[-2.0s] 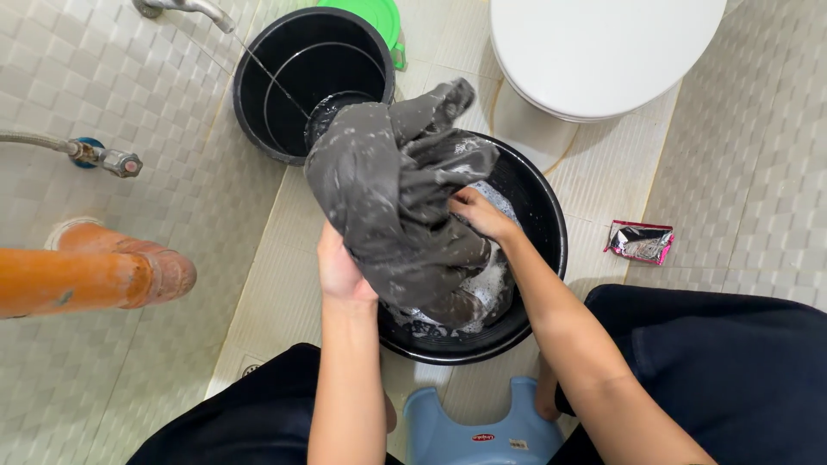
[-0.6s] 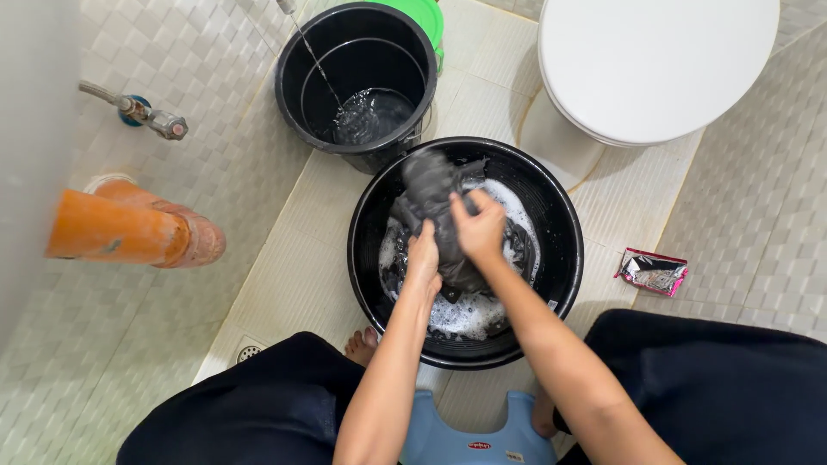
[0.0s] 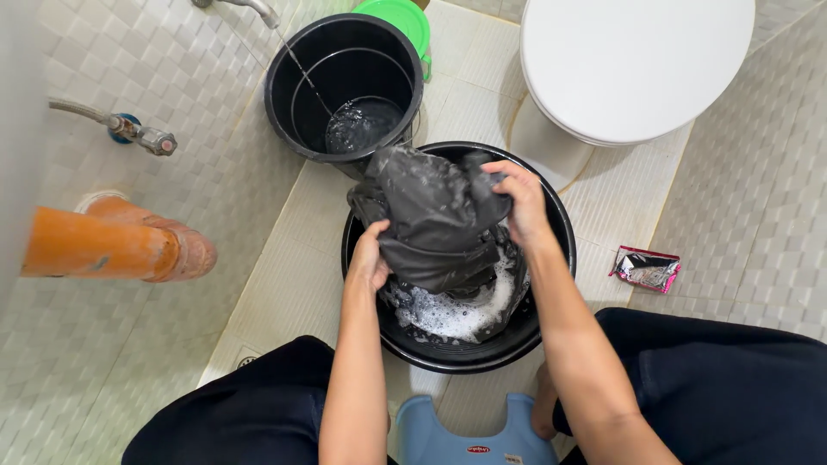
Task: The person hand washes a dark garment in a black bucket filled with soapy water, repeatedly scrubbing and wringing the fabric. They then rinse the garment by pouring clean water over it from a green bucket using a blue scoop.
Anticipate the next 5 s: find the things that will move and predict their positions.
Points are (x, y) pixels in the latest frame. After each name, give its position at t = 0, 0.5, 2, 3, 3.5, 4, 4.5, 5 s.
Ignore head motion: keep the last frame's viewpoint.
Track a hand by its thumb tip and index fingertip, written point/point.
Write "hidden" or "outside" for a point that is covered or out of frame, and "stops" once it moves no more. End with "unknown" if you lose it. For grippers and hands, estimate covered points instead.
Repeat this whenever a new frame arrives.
dark grey garment: (433, 220) (427, 220) (410, 206) (435, 216) (442, 210) (420, 224) (421, 228) (450, 220)
left hand: (383, 209)/(407, 215) (406, 215)/(420, 218) (420, 233)/(436, 234) (405, 208)/(430, 206) (340, 204)/(334, 206) (402, 231)/(422, 216) (398, 222)/(421, 221) (411, 231)/(382, 228)
right hand: (493, 183)/(480, 173) (424, 210)/(437, 227) (428, 209)/(440, 229) (496, 195)/(490, 196) (544, 158)/(557, 137) (384, 248)/(400, 237) (394, 256)/(406, 266) (495, 225)/(488, 224)

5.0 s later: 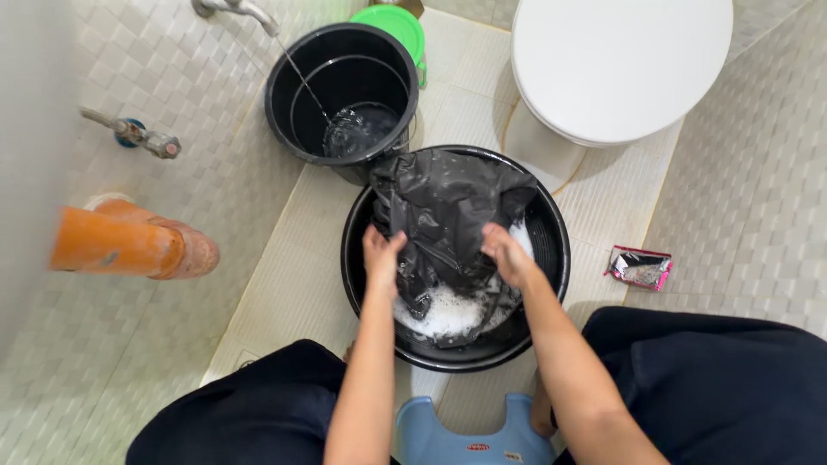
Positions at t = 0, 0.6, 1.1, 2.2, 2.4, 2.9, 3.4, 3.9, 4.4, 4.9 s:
dark grey garment: (446, 220) (410, 210) (431, 217) (418, 237) (426, 232) (451, 246) (456, 224) (486, 267) (514, 289) (468, 211)
left hand: (407, 230)/(380, 227) (389, 196)/(417, 193) (397, 195)/(415, 195) (422, 218)/(433, 224) (430, 215)/(442, 220) (427, 206)/(436, 202) (475, 261)/(432, 253) (428, 184)/(426, 143) (479, 245)/(486, 214) (461, 186)/(450, 132)
right hand: (489, 224)/(483, 224) (401, 239)/(407, 215) (412, 205)/(431, 211) (438, 202)/(442, 219) (439, 206)/(443, 219) (500, 197)/(493, 204) (488, 153)/(486, 151) (506, 134)/(535, 149) (657, 183)/(690, 179) (610, 25)/(577, 27)

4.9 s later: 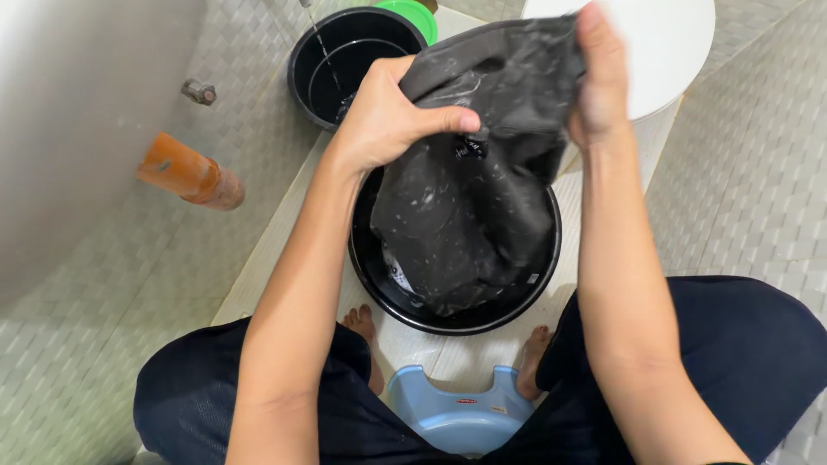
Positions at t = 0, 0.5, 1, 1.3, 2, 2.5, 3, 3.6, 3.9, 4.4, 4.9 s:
dark grey garment: (472, 168) (446, 249) (442, 271) (441, 275) (493, 89) (467, 187) (449, 229) (452, 238) (463, 232) (474, 170) (478, 171)
left hand: (469, 132)/(463, 95) (432, 249)/(422, 219) (422, 261)/(423, 252) (419, 258)/(425, 242) (433, 55)/outside (433, 153)/(434, 120) (436, 257)/(448, 228) (433, 260)/(444, 240) (442, 202)/(440, 187) (474, 107)/(447, 97) (490, 224)/(413, 159)
right hand: (594, 22)/(569, 26) (474, 230)/(464, 194) (457, 251)/(454, 226) (461, 246)/(459, 232) (596, 28)/outside (506, 137)/(499, 110) (464, 245)/(456, 221) (467, 250)/(459, 228) (496, 190)/(496, 191) (467, 178)/(490, 99) (482, 128)/(488, 126)

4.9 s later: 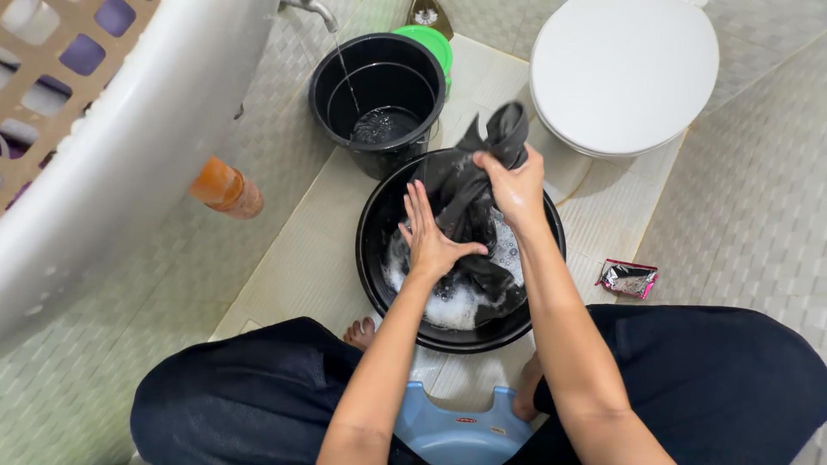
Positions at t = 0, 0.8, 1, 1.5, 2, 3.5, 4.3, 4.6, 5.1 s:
dark grey garment: (476, 200) (498, 128) (470, 170) (440, 194) (441, 193) (464, 216) (469, 232) (462, 239) (480, 230)
left hand: (487, 250)/(412, 184) (440, 115)/(429, 82) (455, 142)/(465, 111) (390, 177)/(408, 162) (422, 169)/(431, 144) (424, 235)/(425, 205) (431, 244)/(437, 246) (436, 254)/(451, 267) (437, 274)/(453, 253)
right hand: (481, 159)/(487, 156) (598, 159)/(592, 152) (485, 215)/(454, 230) (499, 212)/(473, 201) (499, 213)/(489, 243) (501, 197)/(475, 191) (504, 215)/(467, 207) (501, 223)/(473, 217) (504, 209)/(479, 206)

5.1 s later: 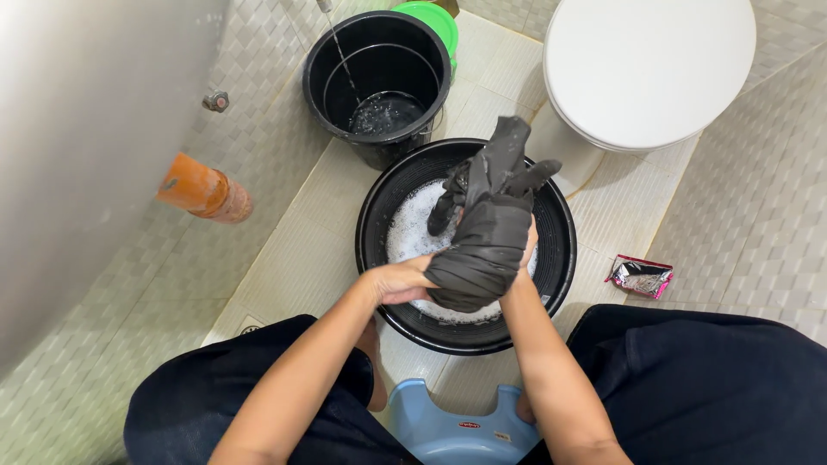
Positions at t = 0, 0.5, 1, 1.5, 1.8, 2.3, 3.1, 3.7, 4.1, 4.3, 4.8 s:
dark grey garment: (488, 232) (513, 219) (476, 246) (459, 256) (451, 261) (443, 262) (436, 235) (409, 237) (420, 246) (416, 250) (420, 256)
wide black wash basin: (465, 247) (465, 247) (465, 247) (465, 247) (465, 247) (465, 247) (465, 247) (466, 239) (479, 230) (480, 227) (485, 243)
left hand: (443, 281)/(459, 256) (427, 225)/(455, 235) (424, 149)/(448, 157) (439, 170)/(435, 162) (443, 178)/(434, 162) (441, 191)/(431, 163) (438, 242)/(417, 216) (390, 236)/(382, 221) (404, 242)/(397, 228) stops
right hand: (514, 209)/(487, 206) (539, 194)/(507, 184) (504, 235)/(469, 224) (489, 236)/(451, 225) (464, 242)/(441, 226) (432, 252)/(433, 234) (459, 196)/(453, 191) (556, 237)/(561, 242) (566, 209)/(575, 210) (552, 193)/(553, 185) (531, 199)/(539, 199)

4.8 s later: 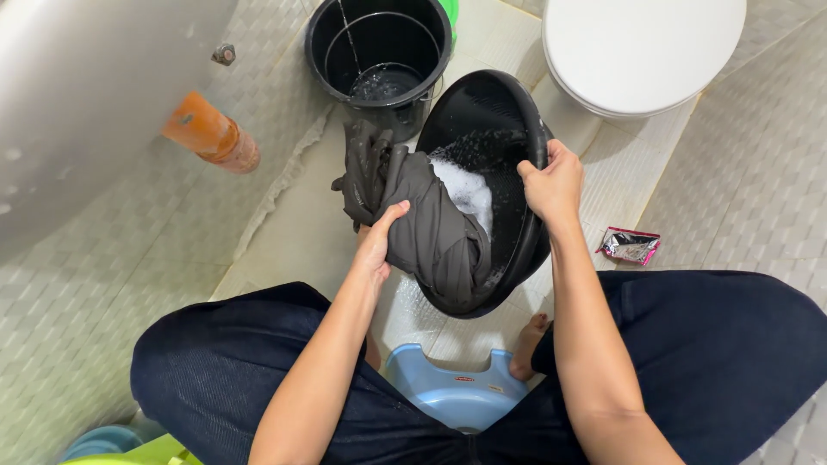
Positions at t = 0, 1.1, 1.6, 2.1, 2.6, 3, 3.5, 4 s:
dark grey garment: (420, 217) (418, 205) (419, 205) (405, 187) (434, 209) (438, 193) (429, 187) (429, 187)
wide black wash basin: (482, 194) (495, 191) (485, 184) (445, 208) (439, 207) (440, 195) stops
left hand: (404, 204)/(393, 196) (405, 199)/(398, 196) (405, 199)/(395, 194) (413, 206)/(390, 195) (444, 227)/(404, 232) (426, 187)/(417, 184) (370, 106)/(366, 128) (376, 136)/(374, 139)
right hand: (527, 163)/(535, 162) (461, 162)/(487, 188) (498, 147)/(524, 171) (541, 216)/(544, 220) (520, 211)/(546, 186) (479, 196)/(490, 170) (426, 160)/(435, 137) (442, 123)/(457, 113)

